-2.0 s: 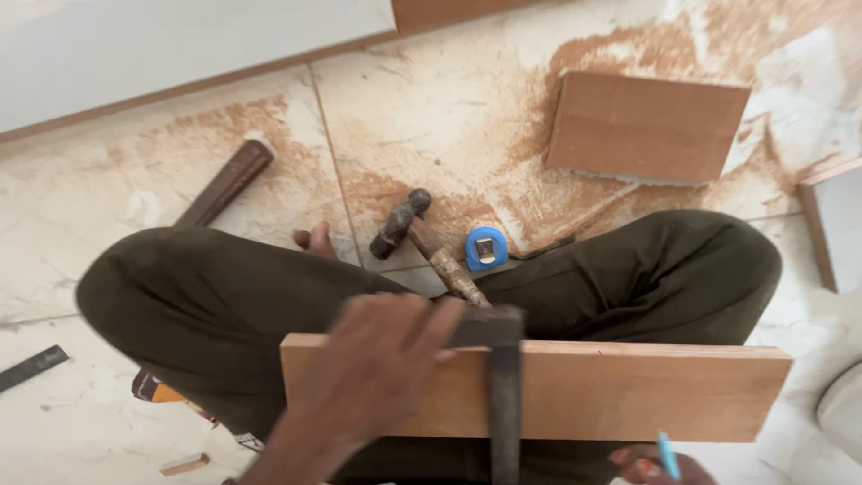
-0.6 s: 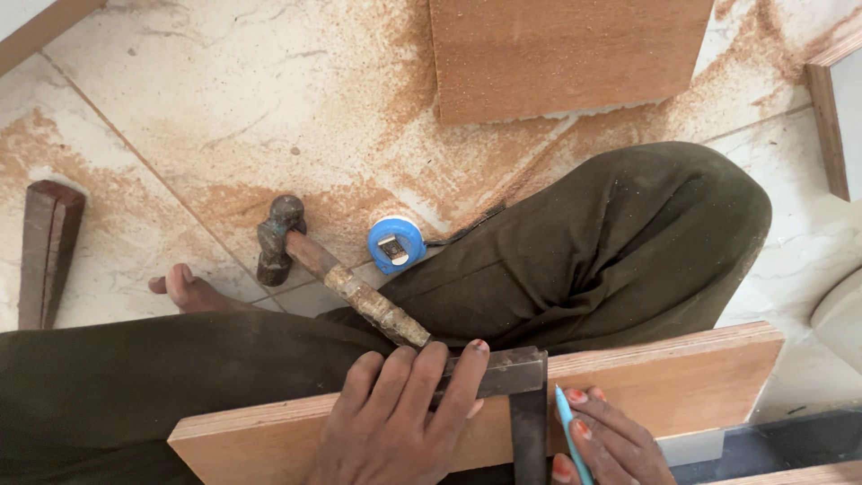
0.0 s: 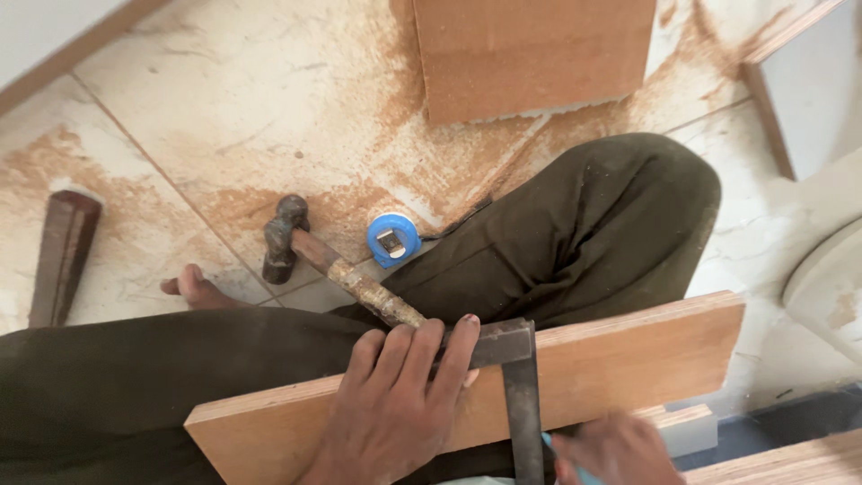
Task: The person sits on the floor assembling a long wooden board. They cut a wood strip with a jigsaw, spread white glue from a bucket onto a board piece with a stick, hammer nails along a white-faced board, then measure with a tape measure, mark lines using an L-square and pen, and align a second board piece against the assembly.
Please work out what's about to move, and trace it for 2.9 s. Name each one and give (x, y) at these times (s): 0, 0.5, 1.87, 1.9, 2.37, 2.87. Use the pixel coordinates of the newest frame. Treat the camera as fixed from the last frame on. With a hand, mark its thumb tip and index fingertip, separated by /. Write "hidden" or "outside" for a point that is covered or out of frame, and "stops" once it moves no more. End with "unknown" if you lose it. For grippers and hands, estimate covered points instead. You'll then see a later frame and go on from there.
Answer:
plywood board with one white face: (478, 391) (464, 410) outside outside outside outside
dark metal L-square: (520, 384) (476, 401) outside outside outside outside
light blue pen: (568, 459) (629, 384) outside outside hidden hidden
left hand: (467, 374)/(466, 318) (409, 373)/(397, 322) outside outside outside outside
right hand: (554, 444)/(547, 434) (576, 415)/(595, 369) outside outside (642, 100)/(721, 27) outside

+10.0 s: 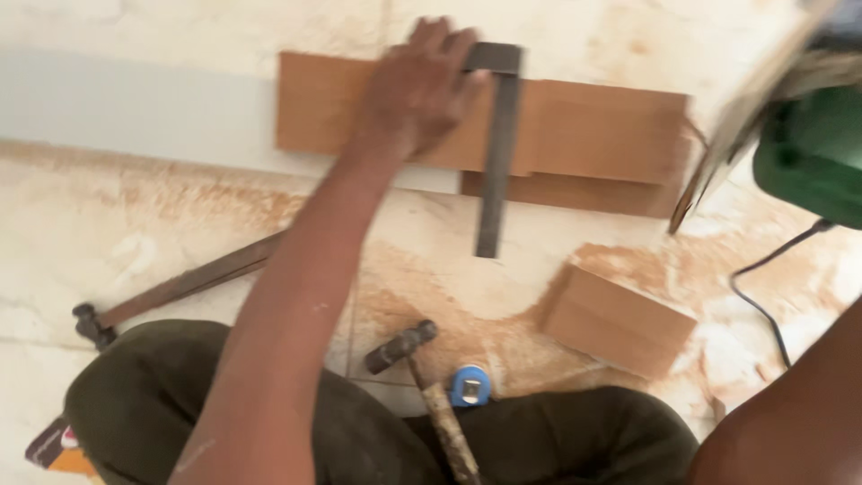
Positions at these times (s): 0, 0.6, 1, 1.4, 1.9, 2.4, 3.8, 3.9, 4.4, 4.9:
plywood board with one white face: (397, 115) (391, 113) (397, 114) (400, 120) (398, 128) (396, 116) (472, 150) (548, 133) (569, 162) (571, 169)
dark metal L-square: (501, 128) (458, 120) (476, 124) (486, 133) (481, 153) (482, 126) (700, 178) stops
green power saw: (801, 135) (855, 309) (852, 300) stops
small brown plywood block: (617, 321) (617, 321) (609, 298) (582, 132) hidden hidden hidden hidden hidden hidden
short brown plywood piece: (603, 132) (603, 132) (603, 132) (679, 123) hidden hidden hidden hidden hidden hidden
left hand: (486, 71)/(471, 24) (458, 79)/(452, 42) (463, 77)/(455, 37) (470, 82)/(464, 42) (466, 92)/(459, 55) (463, 78)/(454, 19) (557, 173)/(492, 156) (625, 177)/(574, 117) (448, 206)/(459, 106) (453, 205)/(473, 98)
right hand: outside/(849, 124) (834, 369)/(858, 378) (587, 333)/(607, 245) (571, 196)/(555, 67) (844, 17)/outside (480, 152)/(559, 121) (750, 265)/(759, 262) (720, 249)/(732, 243) (616, 201)/(675, 174) (608, 236)/(669, 199)

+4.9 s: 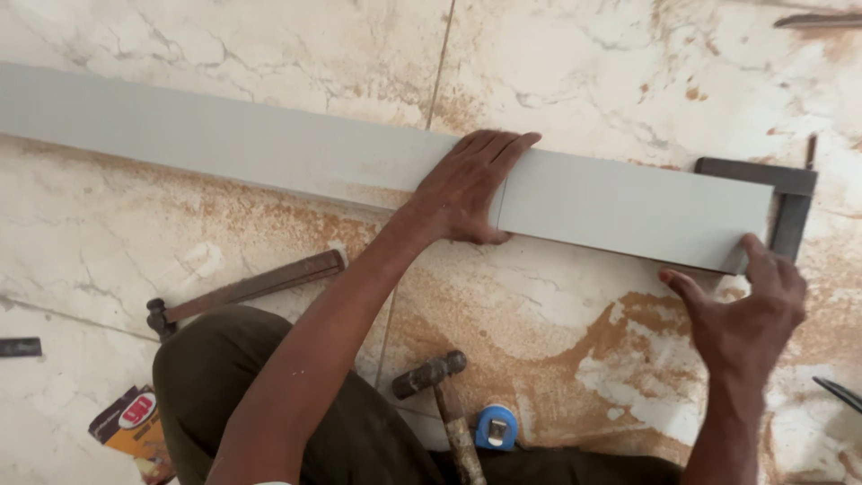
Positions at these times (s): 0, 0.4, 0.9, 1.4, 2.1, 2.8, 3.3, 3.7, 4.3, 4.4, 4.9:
plywood board with one white face: (630, 212) (630, 212) (606, 205) (634, 206) outside outside outside outside outside outside outside
left hand: (502, 240)/(530, 136) (505, 242)/(535, 141) (489, 232)/(517, 129) (543, 253)/(606, 155) outside outside outside outside outside outside outside
right hand: (670, 286)/(745, 251) (708, 282)/(740, 251) (693, 274)/(784, 242) (675, 276)/(768, 247) outside outside outside outside outside outside outside

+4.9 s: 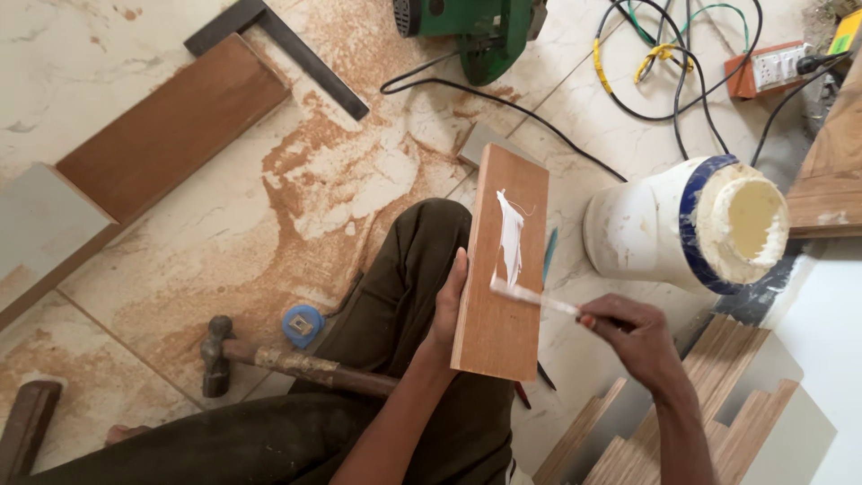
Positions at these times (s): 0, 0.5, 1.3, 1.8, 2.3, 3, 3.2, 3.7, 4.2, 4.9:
plywood board with one white face: (502, 264) (503, 263) (513, 270) (514, 268) (373, 248) (217, 296) (227, 291) (244, 287) (254, 285) (267, 281)
thin glue stick: (541, 299) (545, 353) (552, 223) (548, 334) (566, 322) (404, 288) (399, 276) (406, 268) (427, 260) (442, 280)
left hand: (460, 252)/(513, 253) (456, 251)/(523, 259) (472, 264)/(521, 268) (468, 263)/(507, 260) (315, 267)/(385, 221) (106, 345)/(159, 270) (114, 329)/(173, 269) (128, 321)/(197, 250) (141, 312)/(204, 249) (149, 311)/(217, 248)
right hand: (585, 322)/(581, 312) (589, 386)/(595, 378) (594, 250)/(586, 240) (599, 336)/(585, 326) (585, 333)/(572, 323) (438, 269)/(428, 259) (446, 245)/(432, 237) (457, 231)/(439, 219) (484, 219)/(465, 216) (491, 245)/(484, 233)

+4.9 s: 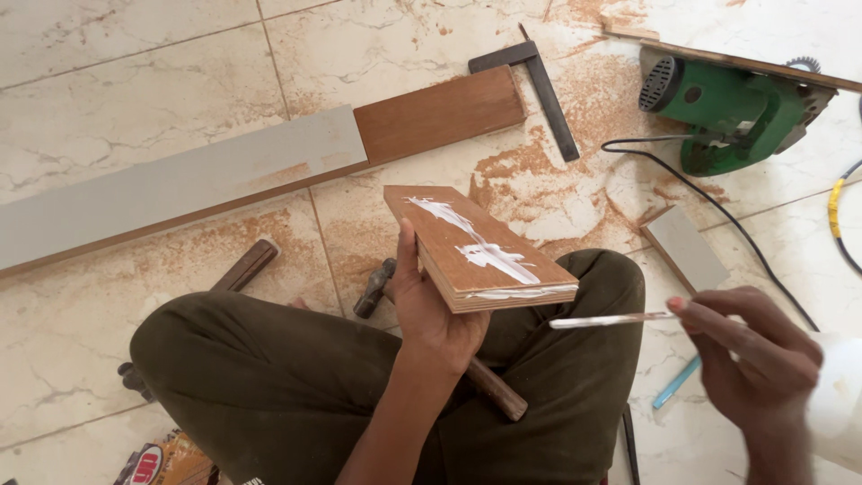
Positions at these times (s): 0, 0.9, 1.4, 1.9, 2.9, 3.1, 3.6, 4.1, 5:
plywood board with one white face: (478, 248) (467, 255) (434, 207) (145, 57) (505, 79) (480, 111) (417, 97) (436, 112) (437, 118)
thin glue stick: (613, 319) outside outside hidden hidden hidden hidden hidden hidden
left hand: (399, 228)/(457, 208) (398, 238)/(440, 210) (415, 276)/(416, 218) (227, 127)/(90, 19) (302, 141)/(263, 87) (323, 149)/(284, 93) (391, 186)/(362, 101) (385, 187)/(363, 109) (330, 210)/(306, 195)
right hand: (676, 311)/(680, 296) outside outside (675, 241)/(697, 239) (527, 151)/(512, 94) (520, 159)/(490, 93) (449, 161)/(422, 108) (477, 179)/(437, 126) (749, 348)/(743, 367)

